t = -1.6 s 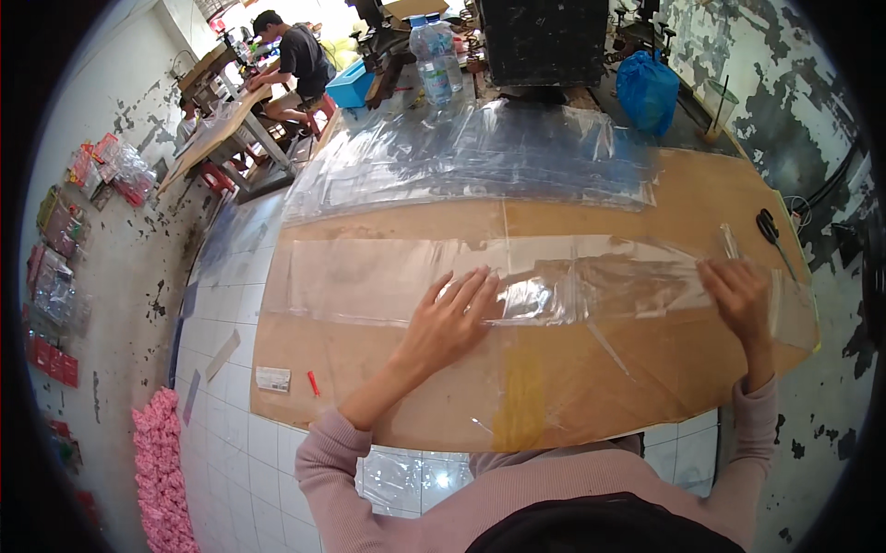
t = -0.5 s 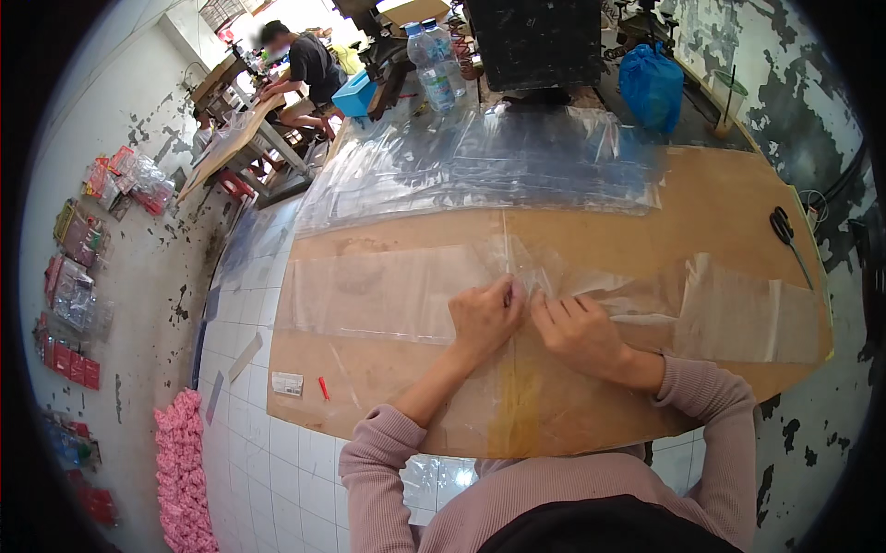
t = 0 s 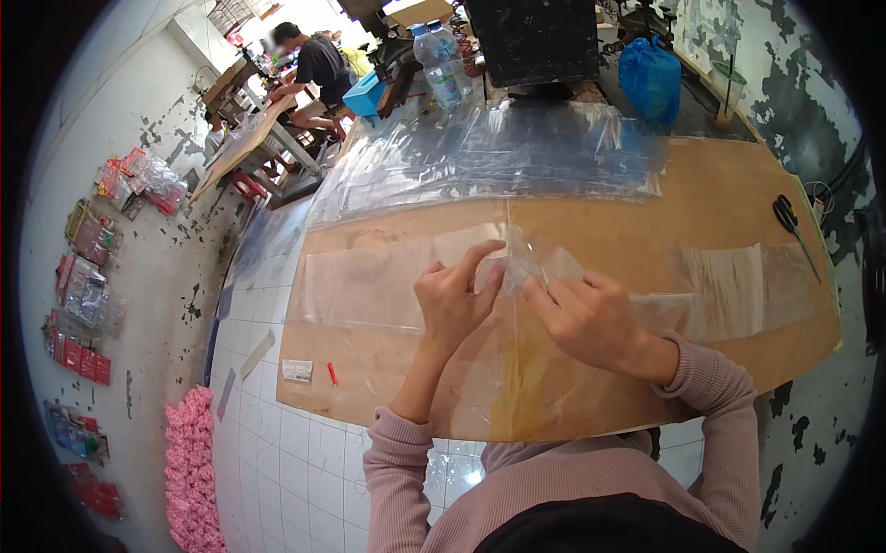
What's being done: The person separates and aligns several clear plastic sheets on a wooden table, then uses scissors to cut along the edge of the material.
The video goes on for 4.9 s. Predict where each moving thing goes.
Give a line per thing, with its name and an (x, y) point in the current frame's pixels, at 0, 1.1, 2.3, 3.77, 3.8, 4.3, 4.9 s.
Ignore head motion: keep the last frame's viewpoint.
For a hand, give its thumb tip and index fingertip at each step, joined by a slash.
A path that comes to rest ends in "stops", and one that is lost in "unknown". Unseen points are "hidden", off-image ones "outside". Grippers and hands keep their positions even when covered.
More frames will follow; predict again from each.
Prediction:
long clear plastic sheet: (526, 283) (504, 285) (535, 301) (596, 304) (605, 294) (583, 227) (521, 231)
left hand: (498, 259)/(500, 254) (461, 259)/(450, 266) (520, 279)/(516, 267) (393, 153)/(401, 172) (384, 159)/(393, 177) (475, 163)/(478, 187) (339, 116)/(351, 127)
right hand: (547, 301)/(539, 283) (552, 296)/(539, 272) (532, 279)/(544, 262) (574, 243)/(579, 249) (619, 200)/(619, 213) (547, 161)/(553, 140) (651, 277)/(653, 234)

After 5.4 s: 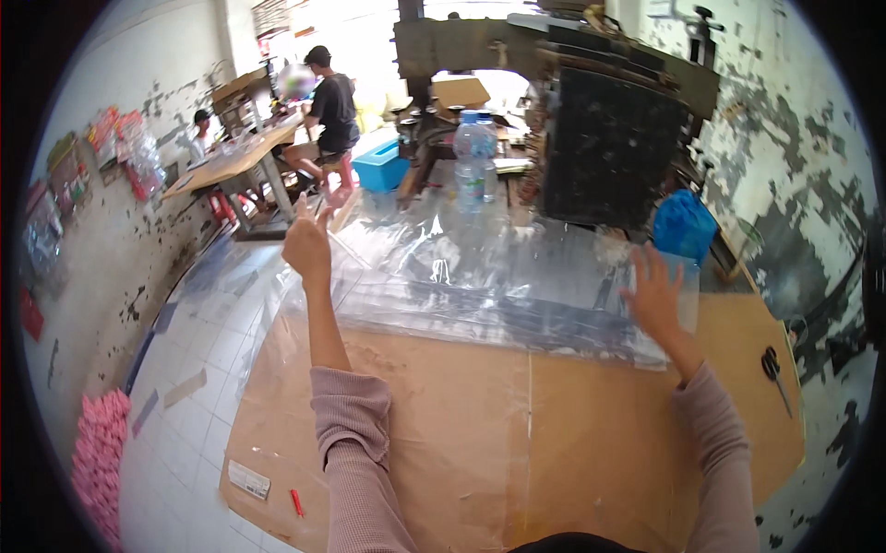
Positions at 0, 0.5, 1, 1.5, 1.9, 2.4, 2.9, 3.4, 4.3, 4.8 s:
long clear plastic sheet: (478, 276) (468, 325) (431, 344) (453, 318) (462, 425) (508, 424) (501, 416) (488, 419) (531, 424) (497, 430)
left hand: (324, 201)/(302, 193) (471, 220)/(474, 217) (655, 380)/(648, 328) (773, 282)/(771, 285) (644, 384)/(650, 377) (611, 438)/(611, 433) (613, 449)/(613, 440) (615, 482)/(611, 483) (594, 503)/(572, 511) (200, 401)/(200, 403)
right hand: (630, 283)/(637, 250) (583, 320)/(585, 288) (655, 347)/(636, 334) (769, 287)/(752, 267) (637, 401)/(647, 356) (637, 411)/(636, 371) (638, 408)/(627, 381) (641, 401)/(621, 385) (652, 437)/(656, 426) (799, 373)/(793, 376)

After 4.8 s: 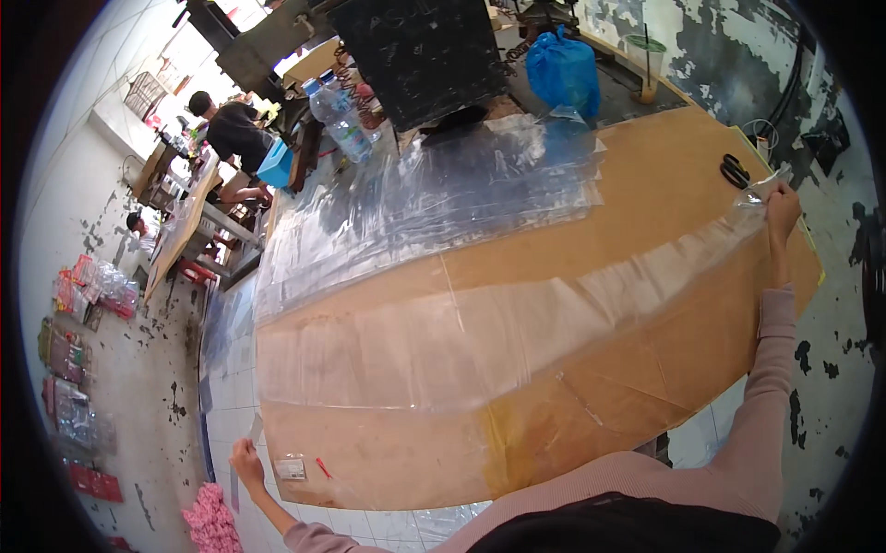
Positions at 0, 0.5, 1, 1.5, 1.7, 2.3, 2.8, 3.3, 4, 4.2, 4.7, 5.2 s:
long clear plastic sheet: (491, 339) (523, 324) (492, 308) (490, 319) (489, 317) (506, 306) (520, 286) (531, 275) stops
black-handled scissors: (743, 180) (743, 180) (743, 180) (743, 180) (743, 180) (743, 180) (733, 176) (737, 191) (743, 261) (743, 252) stops
left hand: (242, 440)/(244, 442) (286, 400)/(282, 385) (617, 303)/(624, 289) (608, 311)/(608, 298) (609, 313)/(609, 299) (663, 289)/(677, 234) (675, 257)/(685, 233) (677, 220)/(699, 190) (685, 219)/(712, 198) stops
right hand: (778, 179)/(772, 183) (809, 193)/(803, 182) (650, 296)/(640, 274) (640, 302)/(629, 281) (638, 304)/(626, 283) (665, 259)/(643, 257) (720, 170)/(723, 169) (738, 202)/(743, 190) (733, 282)/(733, 274) (733, 273)/(733, 264) stops

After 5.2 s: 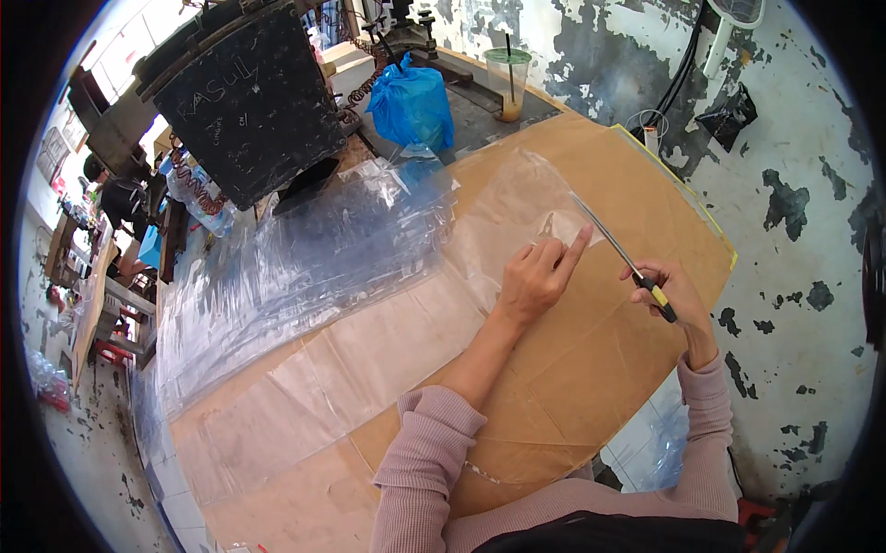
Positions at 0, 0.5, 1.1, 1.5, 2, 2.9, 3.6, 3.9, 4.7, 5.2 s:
long clear plastic sheet: (390, 339) (388, 340) (387, 341) (385, 340) (388, 344) (370, 352) (347, 370) (355, 347) (346, 418) (343, 421)
black-handled scissors: (637, 271) (619, 248) (613, 235) (609, 231) (606, 230) (605, 202) (602, 214) stops
left hand: (560, 249)/(588, 224) (563, 256)/(592, 228) (566, 258)/(594, 226) (566, 259)/(595, 229) (566, 261)/(594, 230) (562, 251)/(577, 217) (556, 308)/(560, 279) (380, 410)/(379, 392) (416, 432)/(423, 405) (426, 442)/(432, 417)
right hand: (625, 294)/(626, 276) (607, 264)/(608, 254) (601, 248)/(603, 240) (598, 244)/(602, 214) (596, 241)/(591, 211) (607, 211)/(613, 190) (616, 203)/(599, 215) (652, 172)/(636, 182) (508, 264)/(492, 233) (370, 404)/(339, 378)

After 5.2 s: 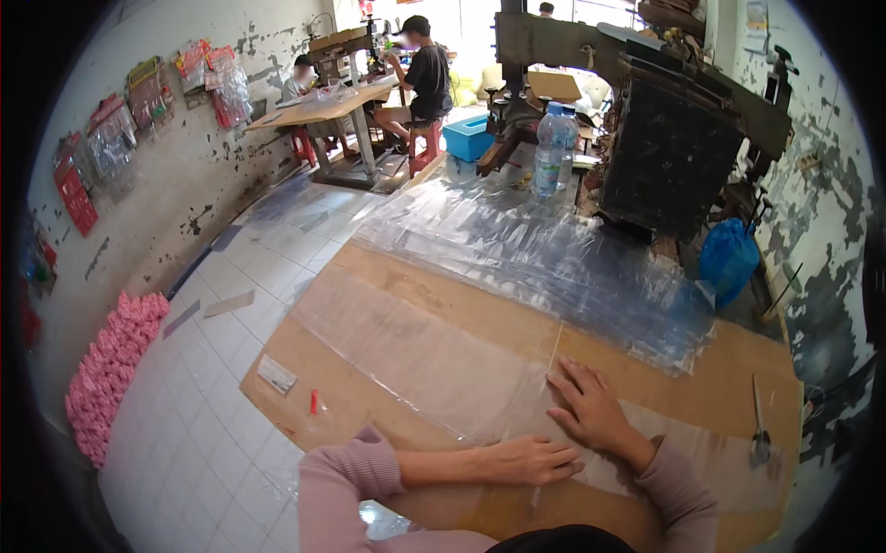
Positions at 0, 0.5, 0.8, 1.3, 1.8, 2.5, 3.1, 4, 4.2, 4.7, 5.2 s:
left hand: (553, 469)/(581, 458) (475, 417)/(499, 403) (483, 426)/(503, 403) (481, 442)/(489, 429) (487, 443)/(499, 432) (490, 447)/(497, 439) (493, 450)/(506, 438) (482, 443)/(490, 434) (487, 450)/(496, 441) (481, 452)/(496, 444) (480, 451)/(494, 444)
right hand: (551, 410)/(553, 375) (567, 408)/(566, 377) (581, 393)/(577, 373) (599, 385)/(588, 368) stops

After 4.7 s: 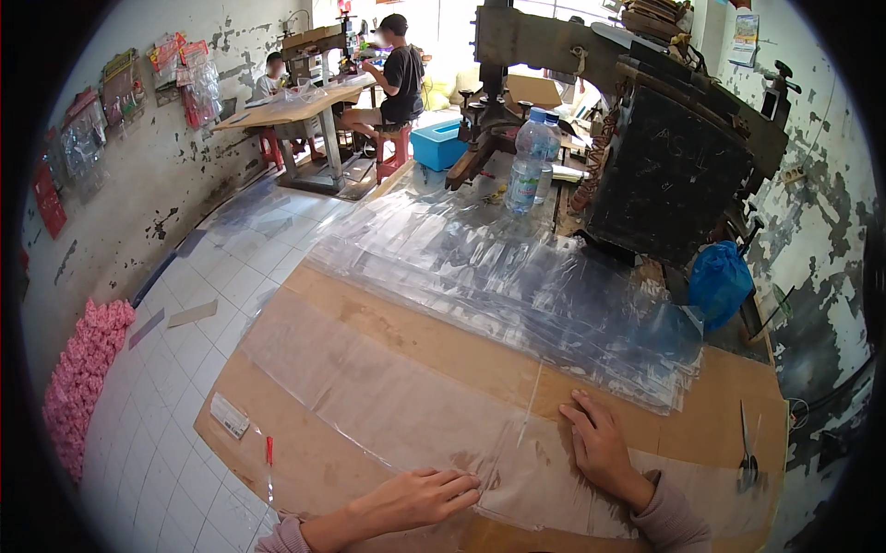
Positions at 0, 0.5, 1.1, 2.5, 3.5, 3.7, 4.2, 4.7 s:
long clear plastic sheet: (504, 451) (505, 452) (506, 450) (507, 429) stops
left hand: (451, 501)/(467, 493) (450, 500)/(465, 492) (447, 501)/(464, 489) (494, 475)/(507, 467) (487, 480)/(503, 465) (494, 482)/(510, 467) (512, 486)/(510, 477) (499, 475)/(511, 463)

